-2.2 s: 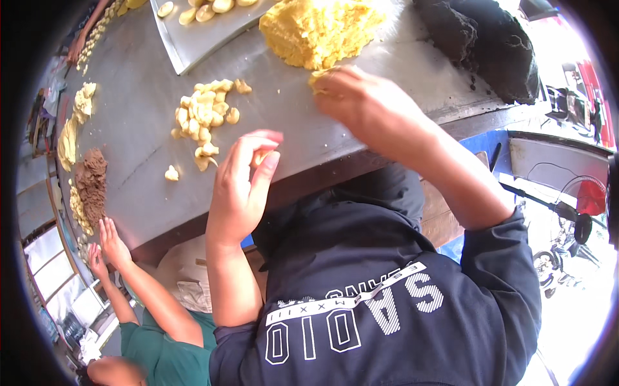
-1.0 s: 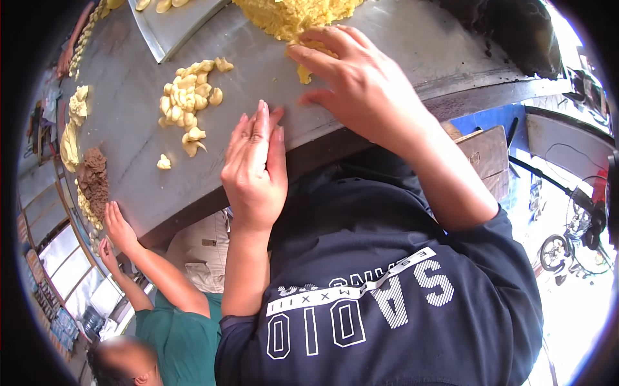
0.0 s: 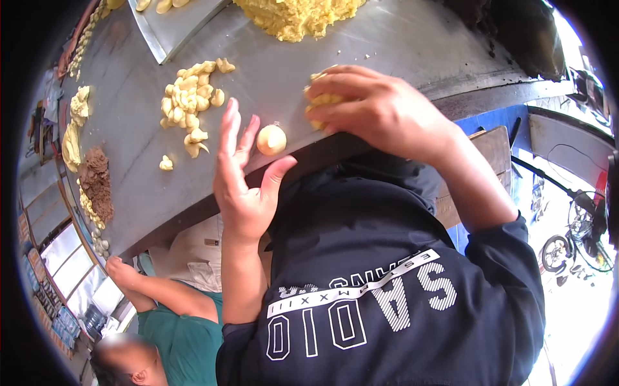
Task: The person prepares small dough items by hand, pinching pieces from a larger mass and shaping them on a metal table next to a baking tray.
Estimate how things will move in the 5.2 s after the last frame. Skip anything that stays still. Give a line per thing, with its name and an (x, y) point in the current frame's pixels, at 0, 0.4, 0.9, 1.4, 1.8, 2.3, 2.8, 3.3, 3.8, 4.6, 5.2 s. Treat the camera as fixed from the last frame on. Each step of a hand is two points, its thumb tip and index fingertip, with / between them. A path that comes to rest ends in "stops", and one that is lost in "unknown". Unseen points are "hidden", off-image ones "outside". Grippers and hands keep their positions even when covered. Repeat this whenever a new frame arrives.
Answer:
small pale dough piece: (225, 66) (225, 66) (225, 66) (225, 66) (250, 123) (258, 133) (248, 133) (247, 132) (246, 132) (264, 104) (277, 148)
handful of yellow filling: (324, 98) (346, 57) (341, 38) stops
small pinch of yellow filling: hidden hidden hidden hidden hidden (357, 71) (363, 64) (366, 69) (355, 80) (278, 103) hidden
left hand: (275, 145)/(253, 116) (266, 130)/(257, 127) (272, 108)/(261, 112) (207, 69)/(189, 60) (252, 123)/(246, 113) (263, 137)/(252, 119) (255, 144)/(250, 123) (293, 50)/(276, 64) (226, 118)/(220, 110) (267, 111)/(259, 86) (326, 167)/(293, 137)
right hand: (339, 116)/(324, 109) (353, 82)/(336, 69) (352, 73)/(345, 66) (353, 80)/(347, 60) (347, 81)/(343, 66) (361, 79)/(358, 58) (366, 84)/(346, 67) (362, 73)/(369, 58) (354, 82)/(358, 68) (300, 118)/(288, 104) (291, 141)/(279, 118)

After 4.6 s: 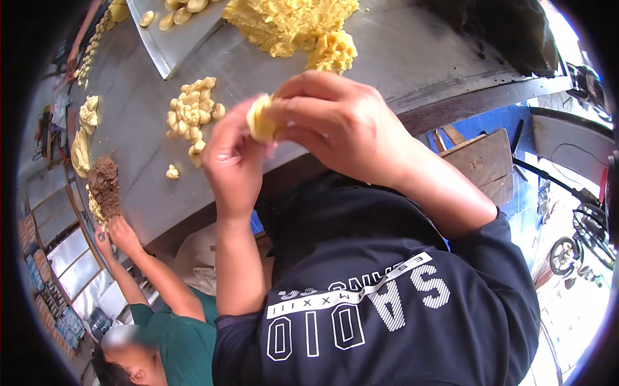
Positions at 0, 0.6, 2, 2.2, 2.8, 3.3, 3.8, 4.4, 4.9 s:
small pale dough piece: (260, 118) (274, 159) (267, 155) (280, 164) (280, 160) (249, 141) (235, 153) (263, 131) (264, 139)
handful of yellow filling: (332, 52) (332, 52) (332, 52) (332, 52) (332, 52) (317, 67) (264, 36) (300, 68) (301, 79)
left hand: (264, 125)/(256, 102) (319, 176)/(287, 148) (313, 166)/(286, 143) (324, 187)/(302, 156) (316, 161)/(295, 148) (281, 140)/(268, 148) (254, 159)/(252, 153) (266, 132)/(259, 106) (267, 145)/(250, 103)
right hand: (290, 132)/(278, 119) (283, 152)/(271, 132) (301, 154)/(293, 145) (293, 155)/(287, 130) (290, 150)/(284, 123) (333, 76)/(319, 67) (287, 70)/(287, 62) (322, 72)/(314, 71) (310, 92)/(304, 77)

